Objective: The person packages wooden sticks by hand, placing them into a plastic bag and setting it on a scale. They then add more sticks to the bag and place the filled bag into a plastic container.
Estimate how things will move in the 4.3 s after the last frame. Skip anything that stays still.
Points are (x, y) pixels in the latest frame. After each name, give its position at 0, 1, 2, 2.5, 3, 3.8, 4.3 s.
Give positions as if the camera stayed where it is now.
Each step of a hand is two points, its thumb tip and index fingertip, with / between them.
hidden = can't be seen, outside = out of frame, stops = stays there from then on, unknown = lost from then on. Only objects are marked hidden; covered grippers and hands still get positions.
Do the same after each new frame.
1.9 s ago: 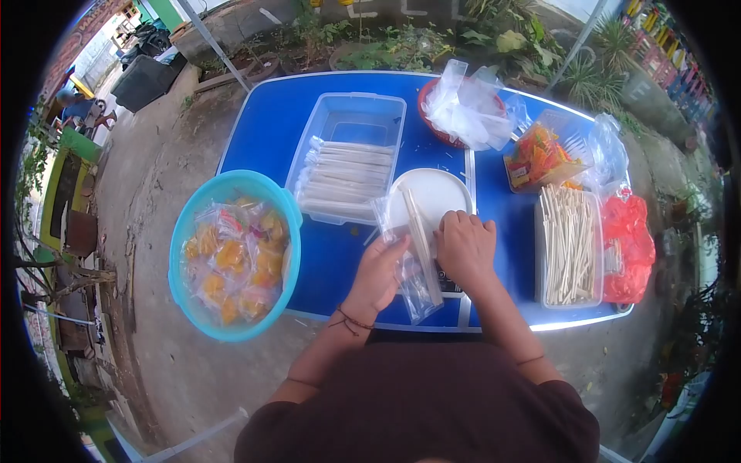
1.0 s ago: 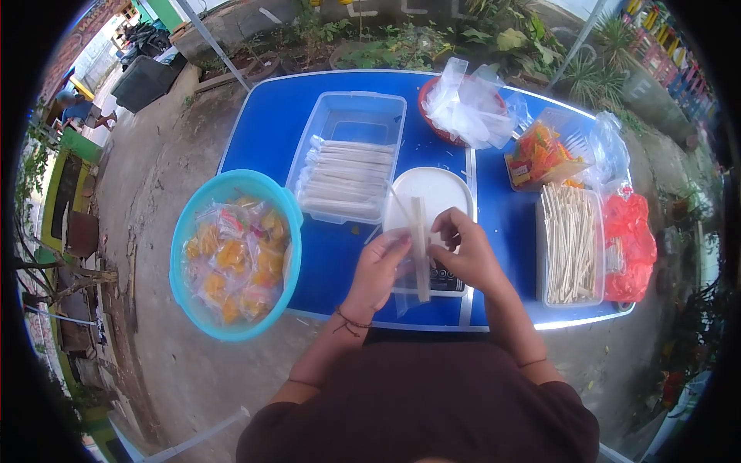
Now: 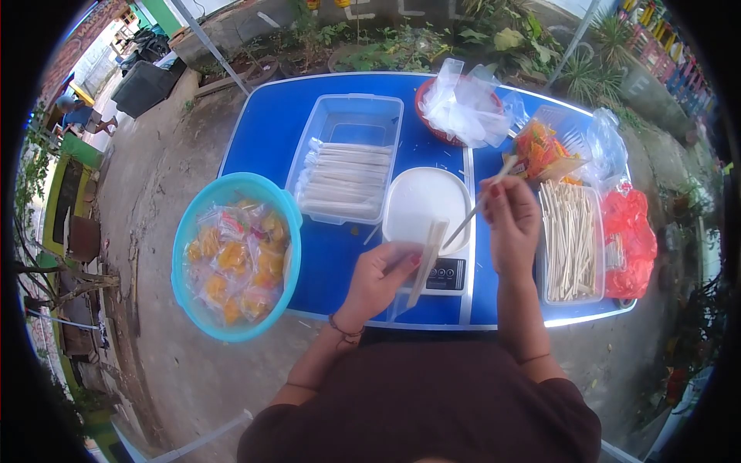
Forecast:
clear plastic bag of wooden sticks: (421, 264) (420, 268) (409, 258) (414, 257) (428, 217) (425, 223) (428, 218)
left hand: (414, 258)/(425, 248) (417, 263)/(430, 255) (396, 253)/(418, 240) (410, 262)/(422, 244) (415, 227)/(408, 212) (404, 213)/(397, 203) (409, 215)/(402, 208)
right hand: (493, 189)/(485, 188) (495, 201)/(486, 193) (445, 267)/(442, 231) (450, 246)/(451, 243) (474, 201)/(481, 197) (457, 223)/(470, 203) (455, 230)/(463, 216)

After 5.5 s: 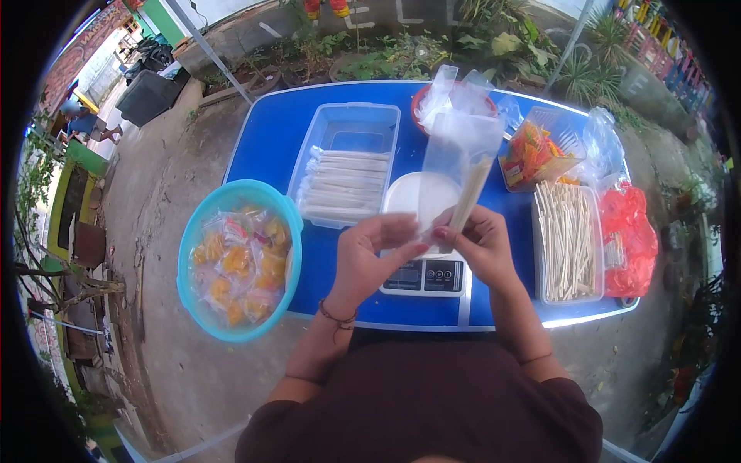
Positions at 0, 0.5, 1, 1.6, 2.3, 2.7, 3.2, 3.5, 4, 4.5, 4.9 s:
clear plastic bag of wooden sticks: (460, 191) (462, 195) (438, 225) (432, 245) (446, 221) (431, 222) (426, 230) (420, 230) (411, 224) (400, 231) (410, 231)
left hand: (418, 248)/(411, 219) (412, 244)/(408, 232) (412, 240)/(413, 233) (441, 207)/(403, 157) (437, 221)/(436, 206) (424, 219)/(421, 204) (415, 227)/(412, 210) (409, 225)/(413, 212) (413, 230)/(413, 214) (376, 213)/(379, 201) (396, 222)/(402, 206)
right hand: (441, 230)/(437, 221) (440, 236)/(436, 227) (430, 266)/(423, 260) (437, 283)/(430, 280) (460, 254)/(453, 240) (459, 253)/(459, 227) (450, 261)/(450, 228) (454, 260)/(443, 231) (451, 251)/(434, 232) (444, 268)/(430, 237) (442, 260)/(426, 240)

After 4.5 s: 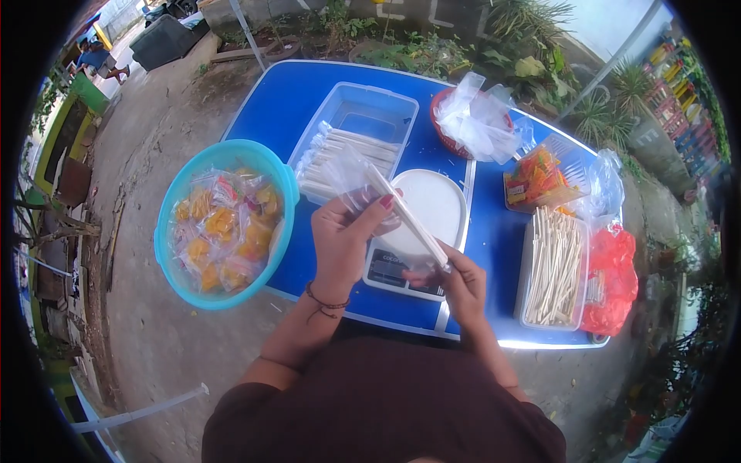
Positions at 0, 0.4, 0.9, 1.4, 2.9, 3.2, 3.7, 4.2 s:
clear plastic bag of wooden sticks: (403, 225) (416, 226) (406, 231) (417, 236) (415, 239) (415, 237) (423, 219) (411, 208)
left hand: (385, 201)/(390, 189) (405, 214)/(413, 199) (362, 173)/(370, 157) (376, 200)/(379, 172) (375, 191)/(384, 171) (384, 185)/(386, 173) (421, 232)/(424, 223) (423, 226)/(425, 219)
right hand: (438, 270)/(430, 236) (441, 262)/(427, 239) (441, 266)/(427, 247) (462, 273)/(442, 258) (464, 273)/(448, 261) (455, 270)/(444, 256) (447, 255)/(445, 233) (448, 252)/(438, 226)

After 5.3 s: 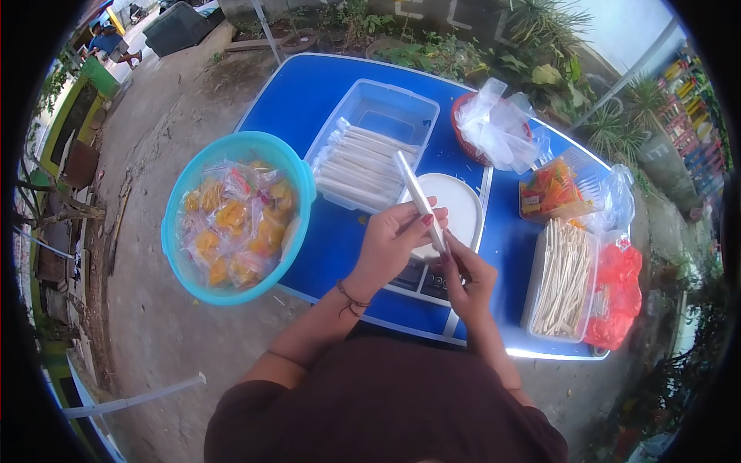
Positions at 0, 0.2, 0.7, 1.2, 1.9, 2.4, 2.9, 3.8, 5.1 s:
clear plastic bag of wooden sticks: (421, 203) (424, 205) (407, 181) (370, 109) (375, 133) (374, 134) (384, 131) stops
left hand: (431, 217)/(436, 202) (428, 220)/(430, 195) (411, 197)/(398, 171) (377, 132)/(370, 102) (377, 150)/(369, 129) (385, 148)/(368, 127) (389, 134)/(386, 116) (522, 300)/(539, 282) (555, 295)/(570, 272)
right hand: (443, 258)/(445, 233) (444, 261)/(440, 243) (435, 235)/(435, 215) (406, 128)/(403, 123) (408, 140)/(402, 139) (407, 143)/(404, 143) (409, 134)/(403, 129) (555, 286)/(565, 276) (577, 288)/(583, 287)

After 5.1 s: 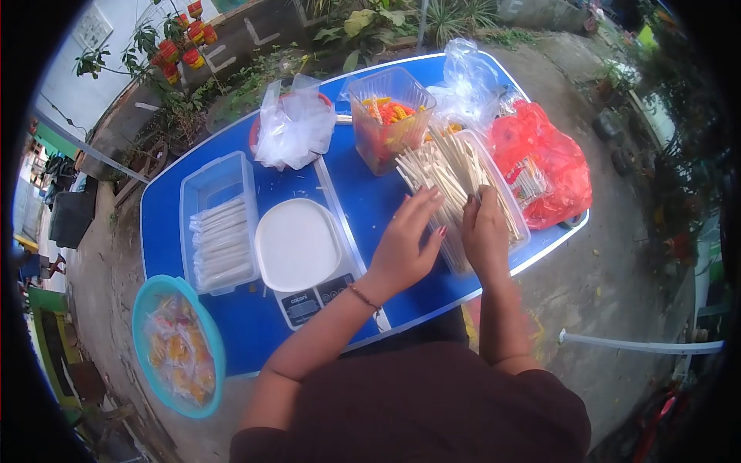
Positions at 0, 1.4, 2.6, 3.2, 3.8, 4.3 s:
bunch of wooden sticks: (461, 168) (260, 237) (295, 260) (252, 257) (284, 272) (277, 277)
left hand: (441, 231)/(440, 197) (270, 228)/(279, 239) (297, 270)/(308, 260) (243, 249)/(251, 236) (282, 264)/(294, 249) (282, 270)/(287, 254)
right hand: (470, 200)/(478, 194) (305, 270)/(297, 250) (284, 252)/(288, 236) (309, 315)/(315, 307) (298, 274)/(300, 270) (298, 270)/(304, 271)

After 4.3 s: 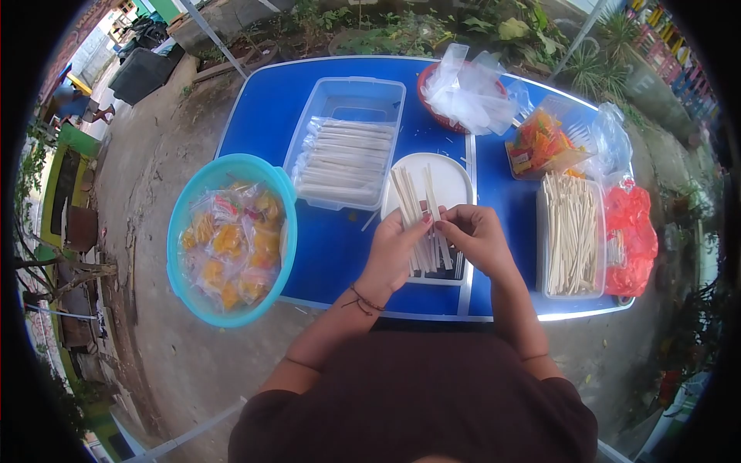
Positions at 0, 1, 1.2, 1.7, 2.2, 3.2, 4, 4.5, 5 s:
bunch of wooden sticks: (413, 220) (398, 215) (397, 216) (409, 217) (412, 223) (411, 222) (411, 225) (404, 222) (406, 230)
single wooden stick: (437, 216) (444, 207) (441, 189) stops
left hand: (427, 216)/(434, 204) (419, 211)/(416, 202) (413, 211)/(414, 200) (427, 220)/(426, 200) (432, 227)/(432, 209) (413, 218)/(421, 197) (422, 218)/(429, 204) (421, 220)/(426, 207) (422, 224)/(425, 215)
right hand: (439, 224)/(439, 228) (443, 215)/(446, 217) (449, 201)/(454, 199) (439, 213)/(445, 217) (434, 210)/(439, 220) (438, 221)/(443, 222) (428, 236)/(432, 233) stops

